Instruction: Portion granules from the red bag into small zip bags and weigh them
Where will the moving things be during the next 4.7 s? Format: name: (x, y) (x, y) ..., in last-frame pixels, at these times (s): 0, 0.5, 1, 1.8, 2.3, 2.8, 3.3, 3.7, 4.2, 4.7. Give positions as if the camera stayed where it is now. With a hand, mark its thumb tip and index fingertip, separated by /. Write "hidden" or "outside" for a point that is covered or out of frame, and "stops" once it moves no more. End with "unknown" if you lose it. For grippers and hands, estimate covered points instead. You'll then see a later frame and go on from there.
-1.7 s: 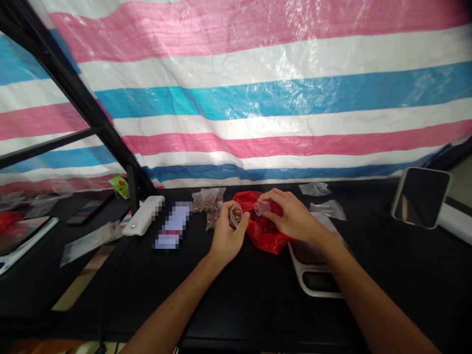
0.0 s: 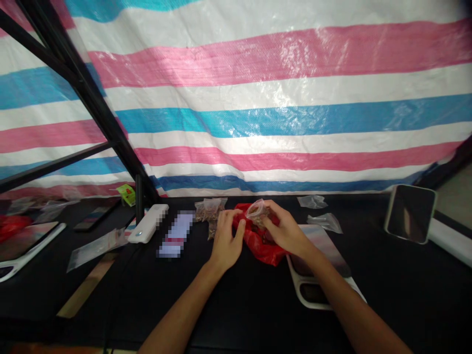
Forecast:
small clear zip bag of granules: (259, 213) (268, 219) (268, 221) (302, 220) (306, 236) (308, 235) (307, 234) (314, 228) (269, 220) (293, 218)
red plastic bag of granules: (260, 236) (257, 233) (259, 239) (262, 239) (263, 233) (262, 235) (253, 232) stops
left hand: (243, 221)/(243, 215) (245, 227)/(236, 211) (244, 222)/(242, 218) (240, 223)/(243, 220) (268, 260)/(272, 250) (262, 239)/(266, 233) (252, 239)/(245, 224) (250, 232)/(250, 226) (241, 228)/(245, 231) (242, 228)/(246, 232)
right hand: (261, 215)/(254, 209) (269, 221)/(259, 216) (267, 224)/(255, 214) (293, 225)/(285, 215) (307, 228)/(299, 213) (307, 243)/(298, 220) (303, 249)/(295, 221) (307, 238)/(299, 219) (266, 227)/(254, 210) (284, 224)/(279, 205)

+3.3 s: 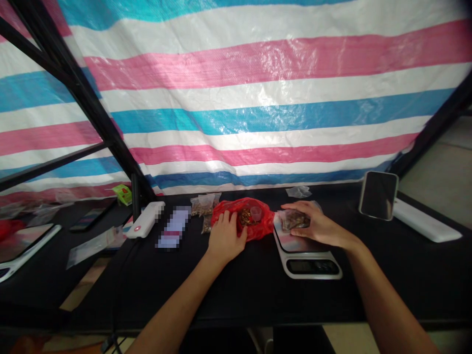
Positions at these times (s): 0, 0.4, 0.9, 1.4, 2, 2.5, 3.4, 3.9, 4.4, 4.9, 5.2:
small clear zip bag of granules: (294, 219) (299, 213) (259, 209) (279, 204) (294, 222) (294, 222) (290, 220) (295, 202) (240, 201) (230, 210) (234, 214)
left hand: (245, 226)/(238, 214) (243, 220)/(242, 216) (234, 217)/(238, 220) (235, 217)/(239, 220) (258, 241)/(264, 232) (251, 228)/(259, 215) (231, 215)/(239, 211) (249, 225)/(254, 214) (231, 201)/(239, 197) (223, 201)/(231, 203) (227, 205)/(234, 207)
right hand: (290, 232)/(282, 208) (292, 220)/(285, 206) (256, 214)/(245, 200) (271, 209)/(267, 194) (299, 203)/(293, 192) (295, 220)/(290, 195) (288, 232)/(281, 205) (287, 208)/(287, 190) (232, 203)/(236, 188) (236, 204)/(239, 196) (240, 205)/(238, 197)

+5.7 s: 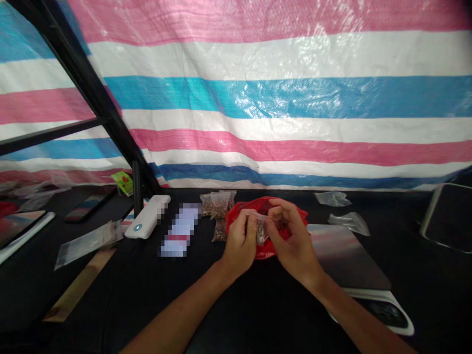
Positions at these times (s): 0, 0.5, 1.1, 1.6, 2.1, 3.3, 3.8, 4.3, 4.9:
small clear zip bag of granules: (260, 228) (262, 228) (264, 229) (265, 229) (261, 236) (221, 206) (223, 219) stops
small clear zip bag: (350, 222) (350, 222) (350, 222) (350, 222) (350, 222) (350, 222) (351, 222) (352, 217) (345, 193)
red plastic bag of granules: (265, 230) (265, 230) (265, 230) (265, 230) (265, 230) (265, 230) (276, 230) (274, 230) (269, 223)
left hand: (253, 215)/(260, 219) (258, 218)/(263, 220) (260, 218)/(265, 221) (260, 220)/(265, 218) (253, 223)/(258, 230) (222, 201)/(229, 201) (253, 227)/(263, 229) (258, 232)/(267, 236) (281, 262)/(296, 268)
right hand: (266, 219)/(268, 203) (267, 218)/(271, 203) (267, 217)/(270, 207) (265, 219)/(269, 208) (262, 225)/(265, 211) (343, 186)/(337, 180) (351, 213)/(352, 210) (360, 213)/(356, 205) (350, 195)/(350, 181)

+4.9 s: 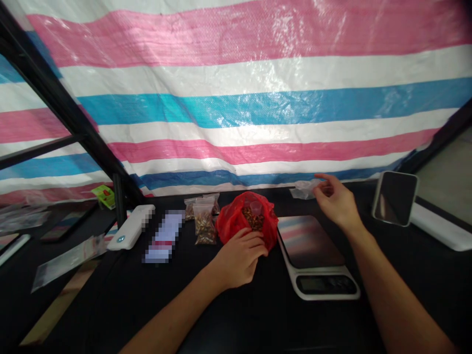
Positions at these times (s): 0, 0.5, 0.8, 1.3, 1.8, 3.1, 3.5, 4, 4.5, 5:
small clear zip bag: (308, 188) (316, 192) (327, 188) (261, 215) (247, 223) (240, 224) (243, 226) (246, 228) (239, 231) (233, 221)
small clear scoop cup: (256, 208) (256, 208) (256, 208) (256, 208) (256, 208) (256, 208) (261, 210) (264, 210) (258, 215) (254, 225)
left hand: (257, 255)/(270, 258) (310, 295)/(292, 264) (320, 281)/(295, 259) (255, 239)/(252, 214) (259, 234)/(260, 227) (239, 225)/(239, 223) (261, 253)/(260, 231) (239, 229)/(249, 220) (241, 231)/(246, 221) (240, 223)/(238, 216)
right hand: (313, 189)/(313, 177) (314, 192)/(311, 181) (319, 187)/(316, 176) (274, 221)/(259, 213) (265, 233)/(248, 218) (265, 218)/(261, 219) (260, 212)/(266, 210) (269, 213)/(269, 208) (261, 219)/(255, 214) (252, 229)/(254, 224)

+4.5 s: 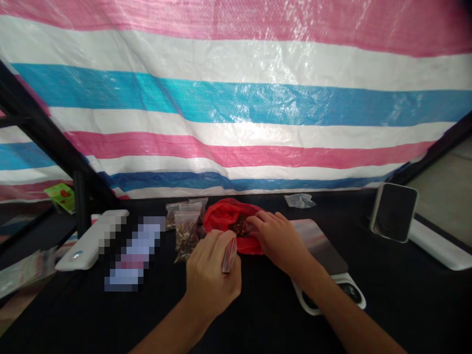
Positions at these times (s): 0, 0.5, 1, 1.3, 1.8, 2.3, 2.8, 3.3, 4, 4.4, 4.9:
small clear zip bag: (229, 255) (222, 240) (222, 239) (225, 241) (222, 235) (221, 234) (223, 235) (219, 230) (222, 236) (226, 242) (226, 234)
small clear scoop cup: (251, 225) (245, 236) (251, 226) (249, 226) (246, 231) (241, 237) (243, 236) (237, 222) (230, 227) (233, 236) (244, 217)
left hand: (231, 249)/(237, 238) (230, 237)/(228, 229) (226, 238)/(221, 226) (229, 240)/(222, 221) (230, 232)/(223, 218) (226, 230)/(225, 226) (229, 234)/(229, 226) (218, 232)/(221, 216) (231, 237)/(227, 221) (238, 243)/(234, 228) (235, 236)/(230, 224)
right hand: (254, 230)/(248, 224) (244, 243)/(246, 237) (253, 229)/(245, 221) (250, 231)/(245, 222) (252, 232)/(240, 225) (244, 244)/(240, 235) (246, 237)/(241, 231) (243, 228)/(236, 216) (241, 235)/(225, 220) (239, 240)/(229, 227) (252, 223)/(238, 213)

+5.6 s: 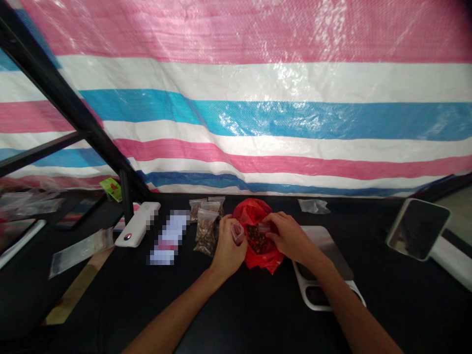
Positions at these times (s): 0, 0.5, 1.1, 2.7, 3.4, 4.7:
small clear scoop cup: (263, 227) (260, 233) (253, 229) (268, 236) (262, 236) (253, 233)
left hand: (241, 236)/(240, 227) (243, 233)/(239, 223) (235, 226)/(234, 219) unknown
right hand: (269, 233)/(263, 225) (264, 236)/(254, 228) (258, 233)/(252, 224) (271, 237)/(270, 236) (268, 242)/(261, 232) (257, 239)/(255, 231)

